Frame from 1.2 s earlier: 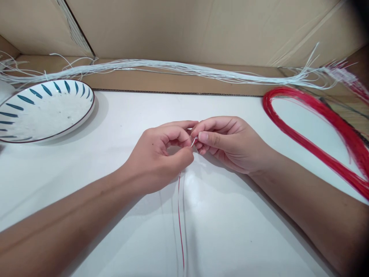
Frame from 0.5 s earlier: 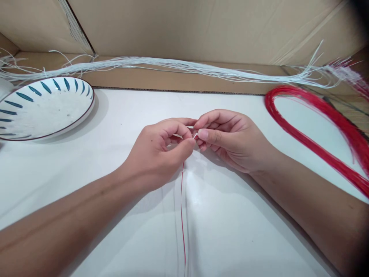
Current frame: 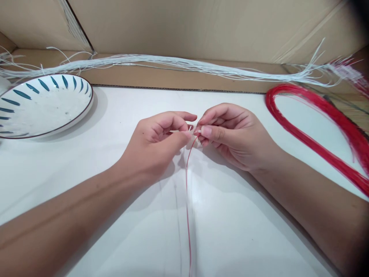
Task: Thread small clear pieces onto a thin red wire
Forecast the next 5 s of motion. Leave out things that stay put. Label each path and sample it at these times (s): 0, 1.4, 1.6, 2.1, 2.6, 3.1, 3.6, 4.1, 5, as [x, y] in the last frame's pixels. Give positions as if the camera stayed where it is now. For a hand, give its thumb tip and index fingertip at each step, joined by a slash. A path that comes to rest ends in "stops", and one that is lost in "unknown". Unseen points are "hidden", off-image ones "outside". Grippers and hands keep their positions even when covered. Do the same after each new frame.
thin red and white wire pair: [187, 196] [187, 197] [188, 200] [189, 198] [196, 201] [184, 196] [198, 199] [194, 196] [188, 189]
left hand: [191, 135]/[192, 143] [200, 139]/[199, 148] [206, 142]/[202, 152] [202, 140]/[201, 148] [202, 140]/[199, 151] [182, 162]/[186, 166] [200, 137]/[199, 144] [199, 134]/[199, 141] [194, 133]/[189, 145]
right hand: [199, 132]/[204, 126] [192, 134]/[203, 130] [194, 130]/[204, 123] [194, 130]/[196, 130] [195, 131]/[197, 136] [209, 110]/[209, 120] [197, 128]/[200, 131] [195, 128]/[197, 133] [209, 123]/[204, 122]

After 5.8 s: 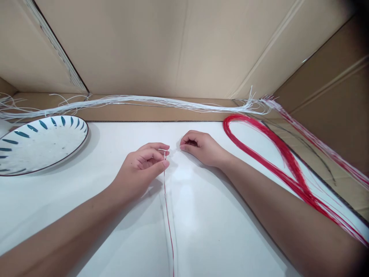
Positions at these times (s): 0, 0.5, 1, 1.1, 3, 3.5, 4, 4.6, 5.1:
thin red and white wire pair: [167, 208] [163, 206] [163, 208] [163, 208] [163, 209] [169, 208] [171, 208] [165, 213] [160, 218]
small clear bead: [180, 148] [171, 152] [170, 155] [171, 155] [179, 143] hidden hidden hidden hidden
left hand: [172, 161]/[164, 171] [173, 170]/[167, 176] [173, 167]/[167, 175] [174, 167]/[167, 176] [173, 167]/[165, 173] [173, 167]/[167, 170] [164, 154]/[165, 159] unknown
right hand: [182, 146]/[181, 148] [170, 153]/[171, 152] [171, 153]/[169, 154] [171, 153]/[169, 154] [177, 138]/[179, 146] unknown

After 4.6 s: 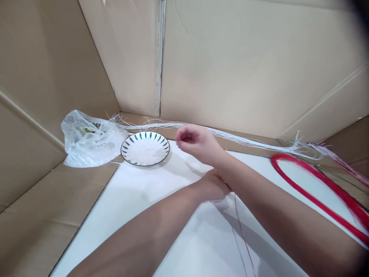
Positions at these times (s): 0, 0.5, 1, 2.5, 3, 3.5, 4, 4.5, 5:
thin red and white wire pair: [241, 222] [240, 223] [244, 211] [247, 210] [246, 211] [244, 212] [244, 215] stops
small clear bead: hidden [243, 173] [247, 174] [250, 178] [249, 179] [247, 180] [245, 180] [246, 180] [245, 183]
right hand: [180, 144]/[177, 144] [245, 174]/[246, 172] [248, 175]/[253, 170] [250, 178]/[250, 170] [247, 180]/[250, 171] [246, 183]/[249, 172] [245, 182]/[246, 172] [245, 181]/[246, 172] [244, 185]/[243, 173]

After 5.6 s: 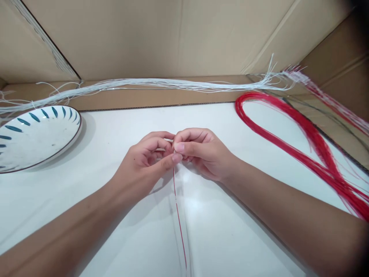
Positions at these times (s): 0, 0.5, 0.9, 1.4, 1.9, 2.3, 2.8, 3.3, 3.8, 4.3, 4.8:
thin red and white wire pair: [176, 204] [177, 207] [166, 203] [167, 203] [166, 208] stops
small clear bead: [174, 149] [172, 175] [161, 178] [161, 179] [163, 182] [163, 185] [165, 186] [164, 182] [165, 182] [165, 183] [165, 185]
small clear bead: hidden hidden hidden [182, 137] [171, 143] [169, 147] stops
left hand: [182, 156]/[178, 159] [176, 149]/[175, 154] [162, 142]/[158, 148] [163, 142]/[158, 150] [171, 150]/[165, 160] [175, 157]/[169, 165] [175, 158]/[168, 166] [173, 156]/[167, 164] [172, 158]/[168, 166] stops
right hand: [172, 147]/[177, 151] [170, 146]/[175, 144] [187, 138]/[180, 136] [187, 137]/[184, 140] [171, 139]/[175, 139] [169, 146]/[169, 145] [169, 148]/[169, 145] [168, 150]/[171, 146] stops

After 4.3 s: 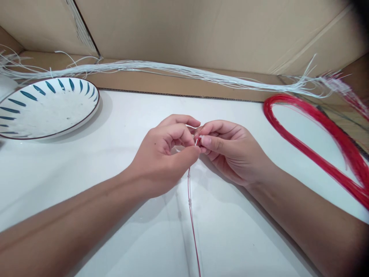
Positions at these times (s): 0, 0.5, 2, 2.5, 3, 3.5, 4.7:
thin red and white wire pair: [190, 204] [190, 204] [191, 204] [189, 204] [191, 204] [194, 207] [202, 207]
small clear bead: [200, 138] [200, 137] [199, 138] [199, 142] [197, 145] [200, 142] [196, 173]
left hand: [200, 149]/[195, 158] [200, 149]/[195, 159] [202, 149]/[196, 158] [202, 150]/[196, 161] [201, 149]/[197, 159] [205, 148]/[200, 156] [206, 143]/[199, 151]
right hand: [199, 140]/[207, 136] [198, 139]/[205, 136] [198, 139]/[205, 136] [199, 142]/[205, 134] [198, 145]/[203, 133] [200, 138]/[204, 143] [202, 134]/[203, 141]

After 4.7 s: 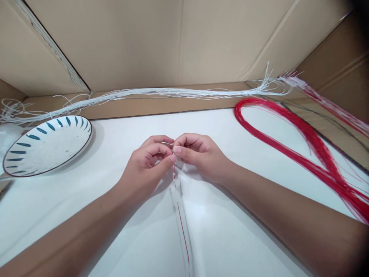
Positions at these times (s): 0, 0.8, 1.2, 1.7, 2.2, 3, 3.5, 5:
thin red and white wire pair: [179, 209] [174, 208] [172, 208] stops
small clear bead: [175, 182] [170, 183] [169, 182] [170, 188] [170, 189] [170, 185] [171, 186] hidden
small clear bead: hidden [186, 143] [176, 148] [175, 148] [174, 151] [173, 151] [174, 151] [173, 154]
left hand: [179, 155]/[176, 163] [172, 151]/[169, 160] [175, 155]/[170, 164] [178, 158]/[174, 166] stops
right hand: [171, 150]/[177, 154] [190, 142]/[188, 144] [175, 146]/[179, 146] [175, 148]/[179, 144] [174, 152]/[178, 146] [173, 152]/[178, 146] [172, 152]/[178, 146] [170, 155]/[174, 140]

